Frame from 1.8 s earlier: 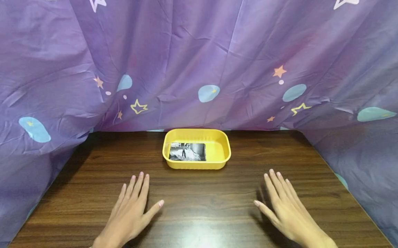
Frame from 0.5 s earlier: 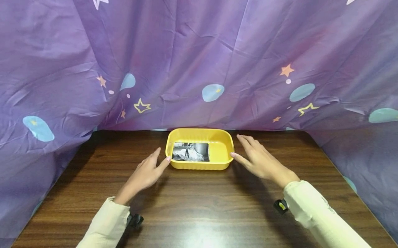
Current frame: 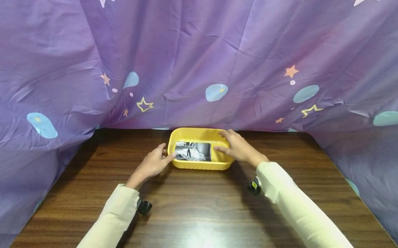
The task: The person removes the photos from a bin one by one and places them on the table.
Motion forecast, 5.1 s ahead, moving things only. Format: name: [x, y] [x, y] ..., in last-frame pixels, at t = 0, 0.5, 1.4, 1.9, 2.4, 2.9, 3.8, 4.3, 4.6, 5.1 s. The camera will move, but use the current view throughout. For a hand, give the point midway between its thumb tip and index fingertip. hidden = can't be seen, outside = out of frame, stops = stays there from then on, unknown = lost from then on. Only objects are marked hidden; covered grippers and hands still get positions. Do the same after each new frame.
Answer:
black-and-white photo of a woman in a wide white gown: [193, 152] [193, 152] [193, 150] [198, 147] [207, 142] [208, 171] [207, 193] stops
left hand: [176, 147] [182, 154] stops
right hand: [222, 140] [210, 149] [210, 147] [216, 137] [226, 134] [228, 159] [228, 183] [227, 183] [227, 183] [225, 165]

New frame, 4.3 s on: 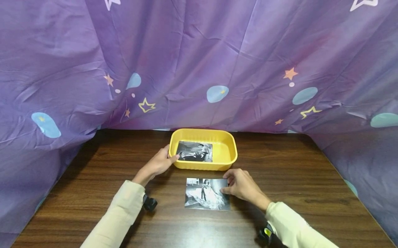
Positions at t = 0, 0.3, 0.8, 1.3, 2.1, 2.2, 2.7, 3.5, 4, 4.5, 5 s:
black-and-white photo of a dark figure by curtains: [195, 152] [195, 152] [195, 152] [195, 152] [195, 152] [195, 152] [196, 149] [203, 143] [225, 138] [248, 138] [256, 144]
right hand: [228, 183] [227, 183] [226, 166] [212, 145] [207, 149] [208, 148] [213, 143] [222, 133] [245, 132] [267, 136] [273, 146]

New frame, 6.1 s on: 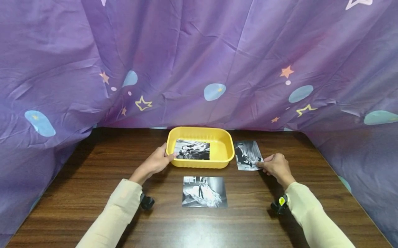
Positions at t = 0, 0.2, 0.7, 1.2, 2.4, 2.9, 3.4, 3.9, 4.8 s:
black-and-white photo of an embracing couple: [192, 149] [192, 149] [192, 149] [192, 149] [192, 149] [193, 149] [193, 149] [193, 148] [201, 139]
right hand: [262, 163] [262, 164] [262, 166] [257, 146] [205, 150] [208, 147] [209, 148] [212, 147] [220, 132]

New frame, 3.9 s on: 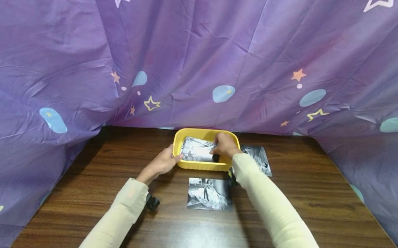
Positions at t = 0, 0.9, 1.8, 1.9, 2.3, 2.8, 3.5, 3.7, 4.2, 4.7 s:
black-and-white photo of an embracing couple: [200, 149] [209, 141] [271, 151] [276, 152] [285, 159] [285, 164] stops
right hand: [218, 149] [227, 134] [289, 151] [294, 154] [300, 165] [300, 174] [298, 165] [284, 151] [238, 135] [217, 151]

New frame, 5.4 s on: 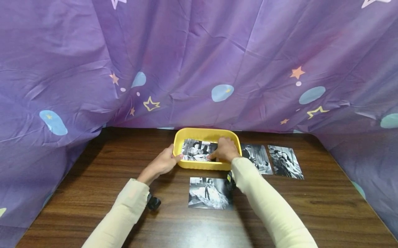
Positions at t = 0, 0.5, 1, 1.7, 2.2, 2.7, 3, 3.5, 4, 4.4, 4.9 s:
black-and-white photo of two seated people: [200, 150] [202, 149] [208, 143] [228, 143] [249, 158] [259, 177] [259, 186] [257, 193] [256, 193] [251, 193] [251, 193]
right hand: [218, 155] [224, 143] [227, 136] [249, 135] [269, 149] [277, 167] [278, 175] [275, 182] [276, 183] [274, 173] [240, 145]

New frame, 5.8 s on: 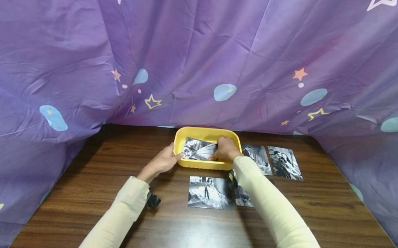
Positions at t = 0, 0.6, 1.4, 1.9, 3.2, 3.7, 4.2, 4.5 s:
black-and-white photo of a striped flared gown: [200, 149] [200, 148] [216, 141] [252, 145] [316, 161] [315, 165] stops
right hand: [218, 155] [222, 145] [239, 133] [275, 139] [332, 172] [332, 178] [336, 180] [336, 181]

